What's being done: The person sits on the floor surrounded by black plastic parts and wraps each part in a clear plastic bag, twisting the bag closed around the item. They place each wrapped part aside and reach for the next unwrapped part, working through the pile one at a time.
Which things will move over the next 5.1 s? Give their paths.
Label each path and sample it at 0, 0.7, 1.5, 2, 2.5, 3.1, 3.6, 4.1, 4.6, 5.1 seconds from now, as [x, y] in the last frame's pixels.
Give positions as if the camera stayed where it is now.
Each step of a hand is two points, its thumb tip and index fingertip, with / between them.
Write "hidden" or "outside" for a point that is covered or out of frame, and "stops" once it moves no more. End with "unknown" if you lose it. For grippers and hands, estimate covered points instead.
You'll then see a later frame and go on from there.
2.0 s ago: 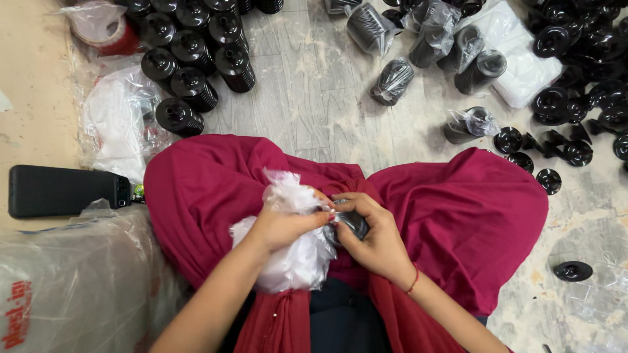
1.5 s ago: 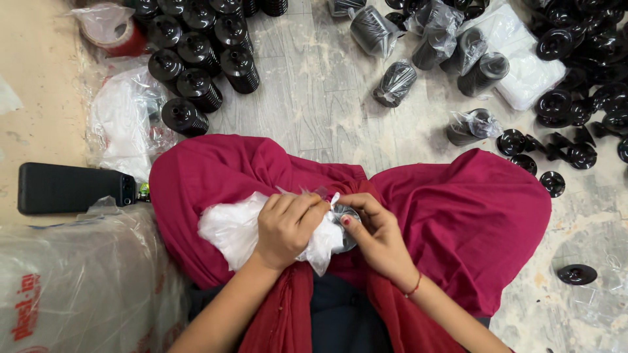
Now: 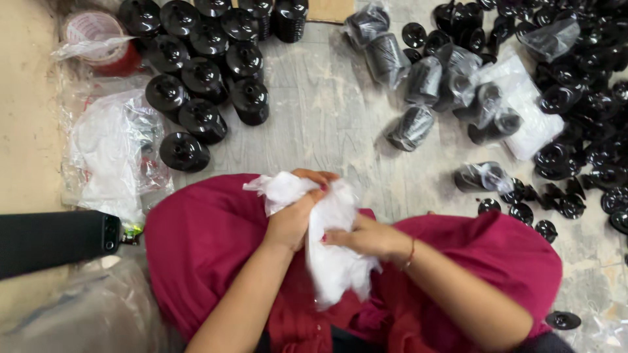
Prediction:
bunch of clear plastic bags: [329, 235] [359, 239] [310, 217] [332, 257] [330, 259] [329, 260] [334, 264] [313, 265] [327, 209] [325, 210]
stack of black plastic parts: [289, 20] [298, 29] [361, 179] [361, 179] [361, 179] [361, 179] [361, 179] [361, 179] [361, 179] [355, 181]
left hand: [323, 192]/[323, 184] [351, 190]/[354, 186] [304, 163]/[302, 146] [337, 213]/[331, 180] [332, 216]/[318, 205] [329, 208]/[319, 191] [329, 204]/[325, 196] [322, 207]/[323, 207] [326, 167]/[319, 162] [326, 164]/[335, 156]
right hand: [326, 242]/[329, 240] [300, 41]/[300, 14] [368, 175]/[368, 146] [384, 210]/[377, 196] [370, 204]/[359, 204] [378, 197]/[373, 195] [385, 199]/[368, 205] [400, 203]/[399, 203] [370, 164]/[373, 161] [361, 169]/[362, 157]

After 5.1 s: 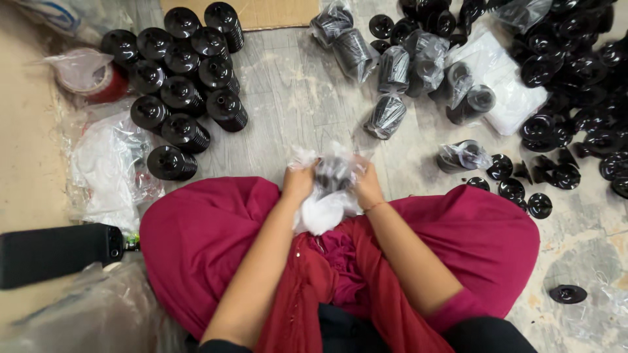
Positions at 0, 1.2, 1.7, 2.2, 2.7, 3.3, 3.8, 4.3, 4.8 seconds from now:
bunch of clear plastic bags: [320, 206] [271, 289] [306, 283] [283, 271] [268, 258] [315, 283] stops
stack of black plastic parts: [335, 174] [362, 304] [363, 317] [373, 333] [366, 314] [364, 278] [362, 284] [362, 296] [359, 290]
left hand: [317, 162]/[324, 153] [341, 295]/[327, 237] [337, 281]/[345, 253] [321, 270]/[329, 252] [321, 264]/[327, 253] [348, 271]/[343, 247] [341, 241]/[348, 238] [350, 255]/[350, 240] [346, 250]/[347, 234]
right hand: [352, 163]/[352, 151] [375, 258]/[372, 255] [382, 256]/[381, 247] [404, 257]/[407, 254] [401, 247]/[387, 236] [378, 216]/[373, 209] [366, 243]/[368, 238] [365, 243]/[357, 242] [359, 260]/[346, 243]

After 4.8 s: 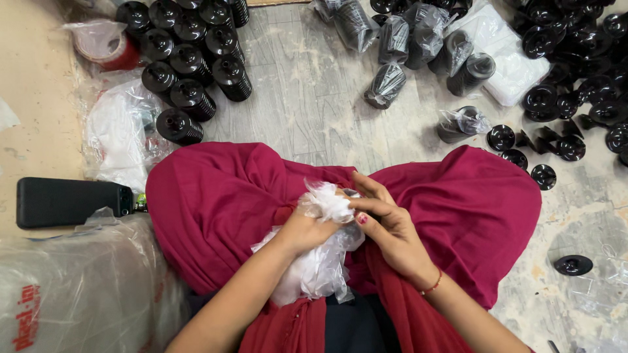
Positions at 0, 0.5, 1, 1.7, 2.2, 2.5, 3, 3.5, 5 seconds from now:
bunch of clear plastic bags: [314, 250] [314, 251] [311, 249] [310, 250] [295, 225] [296, 226] [296, 227] [299, 232] [302, 249]
stack of black plastic parts: [353, 222] [360, 220] [354, 222] [361, 230] [355, 225] [359, 229] [357, 227] [357, 224] [351, 243]
left hand: [348, 220]/[349, 204] [343, 217]/[353, 209] [343, 204]/[349, 199] [346, 221]/[343, 207] [339, 209]/[338, 204] [341, 213]/[340, 208] [340, 207]/[338, 204] [350, 221]/[346, 220] [337, 231]/[343, 214]
right hand: [358, 221]/[346, 204] [372, 206]/[359, 184] [367, 207]/[361, 202] [357, 214]/[354, 207] [359, 214]/[351, 196] [360, 210]/[350, 203] [367, 207]/[362, 201] [376, 200]/[371, 196] [359, 223]/[354, 223]

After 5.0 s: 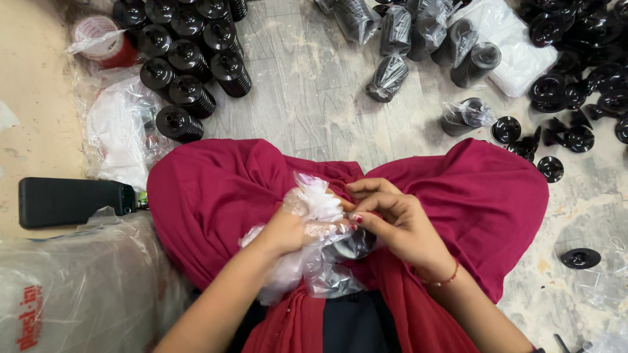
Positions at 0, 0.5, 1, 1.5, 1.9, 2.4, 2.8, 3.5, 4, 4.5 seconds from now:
bunch of clear plastic bags: [304, 245] [300, 245] [296, 246] [273, 234] [273, 231] [277, 228] [278, 226] [292, 222] [327, 193] [276, 174]
stack of black plastic parts: [353, 238] [350, 243] [349, 238] [347, 228] [347, 232] [344, 231] [336, 223] [379, 52] [285, 49] [285, 49]
left hand: [339, 227]/[345, 209] [336, 225]/[340, 214] [330, 219]/[333, 211] [325, 212]/[327, 201] [331, 216]/[331, 211] [332, 218]/[329, 215] [333, 219]/[333, 219] [317, 187]/[310, 175] [305, 148]/[310, 130] [242, 136]/[243, 129]
right hand: [362, 219]/[356, 219] [355, 216]/[351, 207] [341, 235]/[345, 208] [339, 234]/[340, 190] [351, 213]/[346, 211] [351, 216]/[338, 204] [349, 209]/[345, 201] [385, 117]/[399, 75] [335, 193]/[325, 180] [327, 194]/[322, 187]

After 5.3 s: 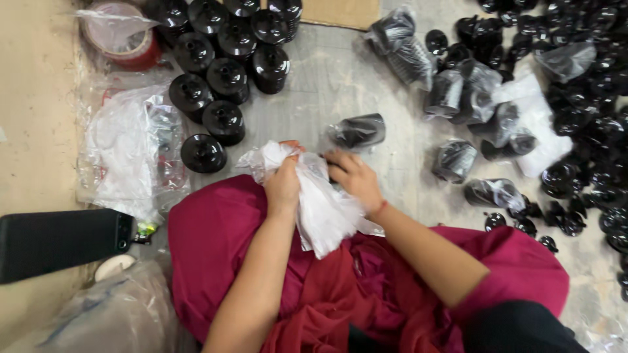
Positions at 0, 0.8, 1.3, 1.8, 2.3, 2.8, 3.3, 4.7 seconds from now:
bunch of clear plastic bags: [316, 201] [312, 199] [315, 192] [326, 219] [331, 279] [339, 273] [336, 288] [325, 210]
stack of black plastic parts: [358, 131] [413, 92] [415, 100] stops
stack of black plastic parts: [334, 169] [345, 188] [353, 173] [368, 169] [368, 169] [368, 169] [368, 169] [356, 180]
left hand: [293, 155]/[296, 145] [298, 149]/[303, 143] [306, 145]/[309, 131] [332, 179]/[334, 161] [337, 234]/[336, 205] [337, 223]/[335, 211] [337, 215]/[352, 222] [343, 153]/[346, 148]
right hand: [327, 189]/[321, 165] [391, 107]/[406, 71] [346, 186]/[348, 158] [347, 216]/[349, 202] [383, 231]/[380, 221] [397, 224]/[395, 218] [429, 224]/[417, 224] [382, 155]/[371, 161]

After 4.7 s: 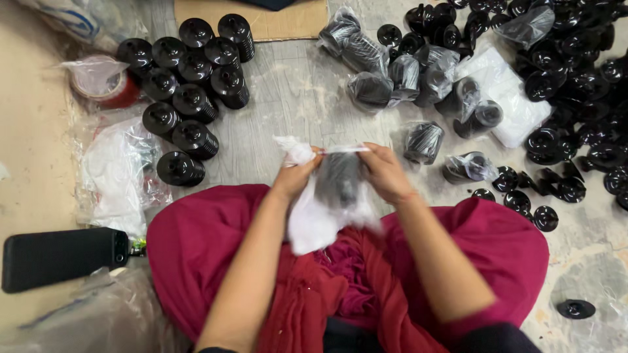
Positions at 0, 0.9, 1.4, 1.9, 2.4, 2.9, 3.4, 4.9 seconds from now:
bunch of clear plastic bags: [314, 211] [292, 260] [295, 264] [283, 278] [313, 271] [315, 274] [317, 281] [312, 293]
stack of black plastic parts: [341, 178] [367, 243] [357, 248] [369, 290] [361, 230] [359, 258] [364, 272] [361, 270]
left hand: [323, 154]/[326, 149] [338, 267]/[340, 244] [331, 263]/[343, 237] [314, 283]/[324, 275] [342, 266]/[342, 246] [345, 259]/[344, 249] [356, 254]/[359, 241] [350, 266]/[356, 259]
right hand: [359, 150]/[350, 157] [387, 244]/[387, 232] [387, 258]/[380, 239] [425, 275]/[410, 275] [383, 214]/[383, 210] [366, 246]/[368, 245] [371, 259]/[368, 254] [369, 280]/[376, 250]

